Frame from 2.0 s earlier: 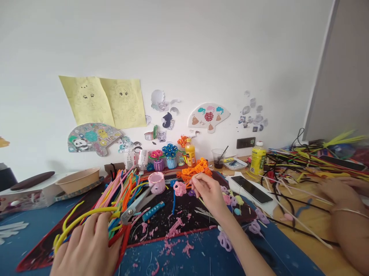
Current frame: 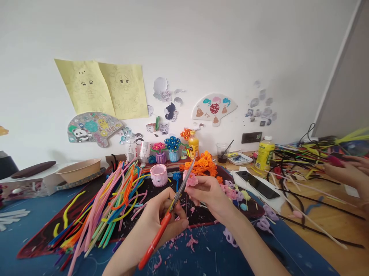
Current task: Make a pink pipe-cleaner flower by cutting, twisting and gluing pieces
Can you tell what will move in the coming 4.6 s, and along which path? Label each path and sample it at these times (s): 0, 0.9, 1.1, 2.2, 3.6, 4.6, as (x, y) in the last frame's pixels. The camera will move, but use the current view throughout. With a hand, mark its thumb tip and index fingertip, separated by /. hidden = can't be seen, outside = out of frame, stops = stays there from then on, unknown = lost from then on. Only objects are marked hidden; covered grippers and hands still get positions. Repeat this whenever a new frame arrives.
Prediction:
pink pipe-cleaner flower: (191, 179) (223, 160) (225, 160) (227, 161) (228, 162) (230, 161)
left hand: (192, 228)/(182, 212) (173, 204)/(166, 211) (170, 205)/(167, 210) (168, 207)/(164, 211) (164, 211)/(164, 215) (172, 210)/(169, 207)
right hand: (185, 192)/(188, 193) (215, 162)/(213, 164) (215, 163)/(213, 164) (214, 164)/(215, 164) (217, 164)/(216, 165) (219, 162)/(217, 165)

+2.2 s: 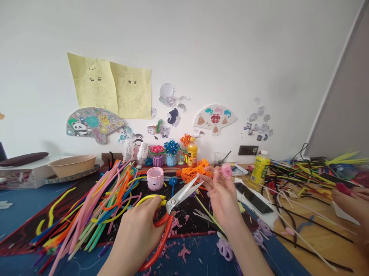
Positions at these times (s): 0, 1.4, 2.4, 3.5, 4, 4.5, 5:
pink pipe-cleaner flower: (227, 170) (228, 171) (230, 170) (232, 170) (222, 168) (194, 178) (188, 181)
left hand: (163, 212)/(159, 216) (159, 216)/(158, 220) (168, 215)/(164, 211) (165, 218)/(165, 216) (168, 206)/(155, 215) (175, 206)/(167, 212) (182, 213)/(167, 211)
right hand: (215, 172)/(215, 172) (217, 172)/(216, 173) (219, 170)/(217, 174) (222, 170)/(219, 173) (214, 171)/(211, 172) (188, 185)/(186, 190) (186, 186)/(185, 174)

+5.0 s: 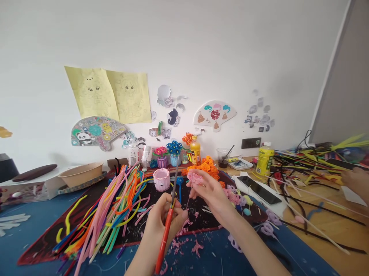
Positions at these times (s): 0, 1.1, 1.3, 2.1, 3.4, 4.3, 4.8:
scissors with red and yellow handles: (171, 207) (164, 204) (163, 203) (172, 203) (170, 202) (176, 207) (173, 202)
pink pipe-cleaner flower: (195, 179) (198, 183) (198, 184) (209, 174) stops
left hand: (192, 209)/(178, 209) (181, 207)/(170, 206) (179, 205)/(169, 207) (171, 210)/(167, 209) (172, 206)/(166, 208) (179, 214)/(169, 219) (175, 210)/(168, 211)
right hand: (193, 184)/(191, 173) (200, 180)/(192, 177) (200, 181)/(191, 178) (210, 173)/(207, 165) stops

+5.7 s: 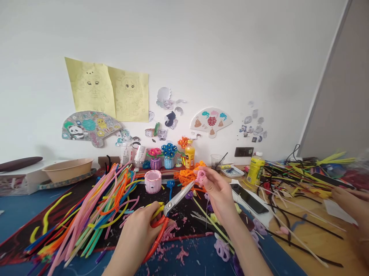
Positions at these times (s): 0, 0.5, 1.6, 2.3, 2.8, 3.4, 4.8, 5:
pink pipe-cleaner flower: (202, 177) (202, 177) (199, 180) (203, 181) (204, 185) stops
left hand: (166, 218)/(154, 224) (165, 217)/(155, 221) (168, 221)/(158, 228) (161, 213)/(159, 210) (151, 211)/(153, 207) (152, 214)/(155, 211) (162, 218)/(158, 219) (162, 218)/(159, 220)
right hand: (203, 178)/(201, 169) (203, 177)/(201, 169) (200, 179)/(197, 171) (202, 175)/(200, 176) (203, 174)/(199, 182) (200, 178)/(195, 175) (199, 177)/(197, 186) (199, 177)/(197, 185)

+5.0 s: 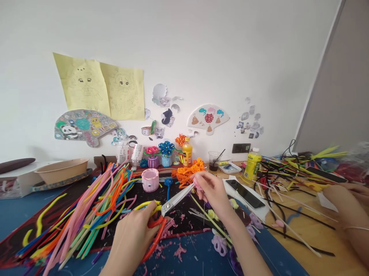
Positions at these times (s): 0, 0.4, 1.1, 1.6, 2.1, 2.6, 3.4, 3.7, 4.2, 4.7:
scissors with red and yellow handles: (161, 212) (161, 212) (157, 205) (157, 207) stops
left hand: (159, 217)/(156, 219) (160, 217)/(155, 224) (158, 210)/(152, 209) (149, 209)/(151, 205) (148, 209)/(149, 207) (147, 215)/(150, 209) (153, 211)/(151, 204) (146, 211)/(151, 204) (146, 213)/(150, 207) (148, 214)/(151, 210)
right hand: (196, 174)/(193, 183) (195, 175)/(192, 182) (200, 171)/(200, 186) (199, 174)/(204, 188) (198, 175)/(201, 188) (195, 186)/(190, 171) (195, 178)/(195, 188) (195, 177)/(198, 193) (197, 177)/(201, 195) (196, 176)/(201, 195)

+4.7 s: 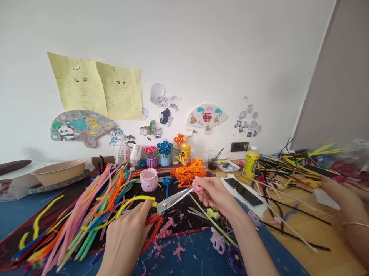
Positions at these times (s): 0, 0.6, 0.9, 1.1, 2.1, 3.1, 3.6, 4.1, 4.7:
scissors with red and yellow handles: (157, 209) (157, 211) (158, 212) (157, 212) (144, 200) (122, 202) (94, 205) (112, 207) (107, 267)
pink pipe-cleaner flower: (197, 186) (197, 186) (197, 186) (196, 186) (178, 192) (163, 205) (167, 195) (221, 177) (225, 200)
left hand: (147, 214)/(149, 210) (147, 217)/(148, 217) (146, 218)/(149, 217) (147, 221)/(148, 219) (146, 204)/(137, 205) (158, 203)/(145, 202) (131, 194)/(119, 201) (135, 202)/(123, 211) outside
right hand: (194, 176)/(199, 194) (193, 177)/(199, 195) (193, 177)/(197, 193) (192, 177)/(197, 192) (179, 189)/(180, 192) (162, 204)/(165, 205) (167, 194)/(171, 197) (220, 177)/(221, 180) (229, 208)/(220, 186)

